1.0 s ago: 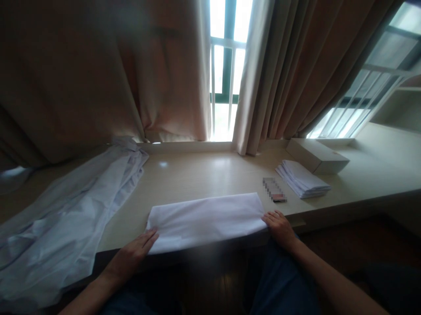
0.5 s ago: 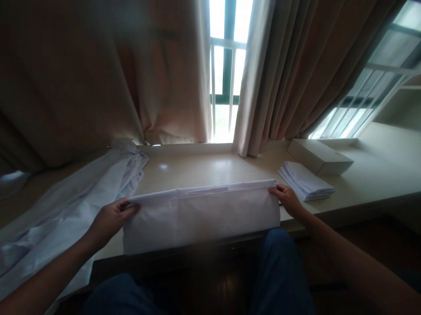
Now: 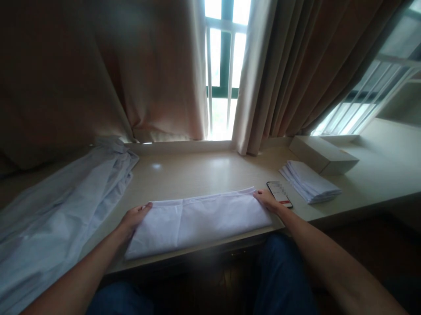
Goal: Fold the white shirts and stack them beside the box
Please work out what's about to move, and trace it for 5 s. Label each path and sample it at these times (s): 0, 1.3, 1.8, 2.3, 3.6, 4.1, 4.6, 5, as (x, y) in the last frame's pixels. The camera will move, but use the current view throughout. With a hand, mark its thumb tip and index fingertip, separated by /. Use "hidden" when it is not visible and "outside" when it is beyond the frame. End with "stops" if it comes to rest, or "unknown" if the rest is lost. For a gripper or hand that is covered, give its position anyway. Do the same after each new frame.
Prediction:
right hand: (254, 195)/(256, 199) (255, 196)/(257, 191) (254, 194)/(255, 197) (254, 194)/(255, 196) (254, 193)/(255, 196) (254, 193)/(256, 197) (253, 195)/(254, 196) (257, 206)/(257, 204)

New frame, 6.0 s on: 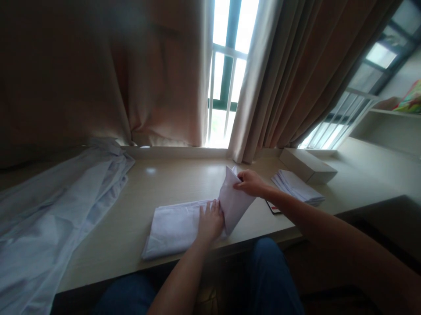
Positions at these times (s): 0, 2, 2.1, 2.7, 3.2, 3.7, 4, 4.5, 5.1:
white shirt: (204, 220) (168, 229) (174, 227) (182, 224) (181, 225) (182, 227) (184, 227) stops
right hand: (235, 187)/(237, 186) (163, 222)/(169, 214) (186, 236)/(195, 212) (217, 237)/(215, 232) (217, 238)/(215, 228) (217, 236)/(216, 227) (222, 232)/(219, 226) (222, 233)/(219, 224) (222, 239)/(218, 221)

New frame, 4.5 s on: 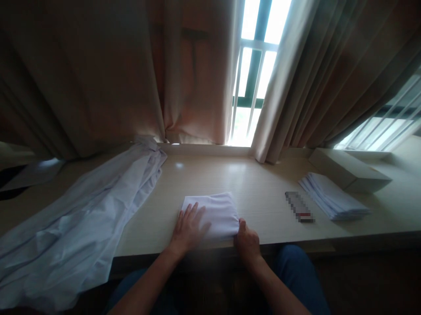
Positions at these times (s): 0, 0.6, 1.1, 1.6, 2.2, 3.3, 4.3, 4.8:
left hand: (206, 224)/(202, 209) (208, 230)/(203, 214) (210, 224)/(203, 209) (210, 224)/(203, 209) (211, 224)/(203, 209) (212, 213)/(201, 201) (211, 213)/(195, 201) (211, 212)/(195, 200)
right hand: (243, 231)/(240, 222) (244, 237)/(239, 218) (227, 188)/(227, 192) (225, 188)/(232, 198) (217, 216)/(225, 202) (214, 208)/(226, 196) (216, 210)/(227, 197) (217, 212)/(229, 200)

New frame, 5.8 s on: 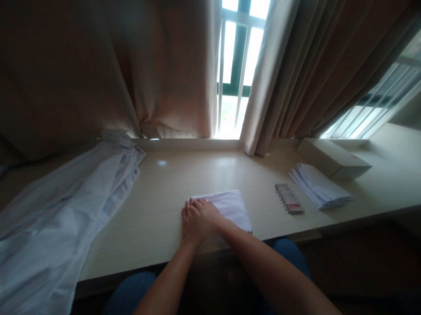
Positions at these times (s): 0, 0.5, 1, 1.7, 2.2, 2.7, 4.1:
left hand: (207, 215)/(201, 201) (209, 210)/(198, 200) (209, 210)/(198, 200) (210, 210)/(199, 200) (211, 210)/(202, 199) (243, 225)/(238, 209) (206, 228)/(201, 211)
right hand: (191, 213)/(191, 204) (219, 204)/(223, 193) (234, 199)/(239, 188) (218, 214)/(220, 202) (224, 215)/(226, 201) (225, 219)/(224, 204) (199, 216)/(196, 206)

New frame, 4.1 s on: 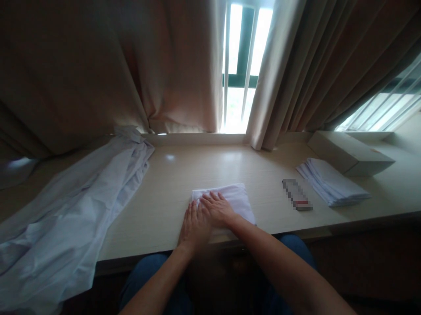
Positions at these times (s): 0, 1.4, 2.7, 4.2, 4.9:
left hand: (211, 220)/(205, 204) (209, 221)/(201, 205) (244, 202)/(241, 190) (205, 203)/(204, 192) unknown
right hand: (203, 209)/(200, 199) (209, 187)/(209, 179) (230, 203)/(233, 188) (208, 204)/(206, 194) (235, 195)/(241, 184)

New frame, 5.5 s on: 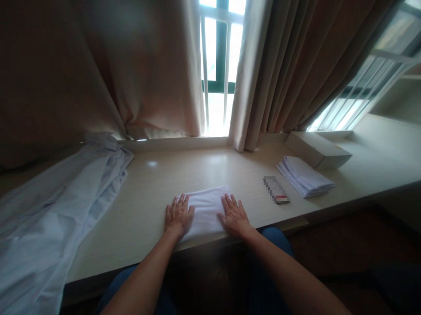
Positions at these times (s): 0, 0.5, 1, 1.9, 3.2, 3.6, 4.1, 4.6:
white shirt: (205, 213) (203, 217) (203, 218) (213, 218) (213, 215) (215, 216) (217, 215) (213, 218)
left hand: (191, 207)/(188, 197) (219, 225)/(218, 207) (194, 249)/(191, 222) (184, 202)/(185, 207) (191, 206)/(184, 198) (190, 217)/(191, 211) stops

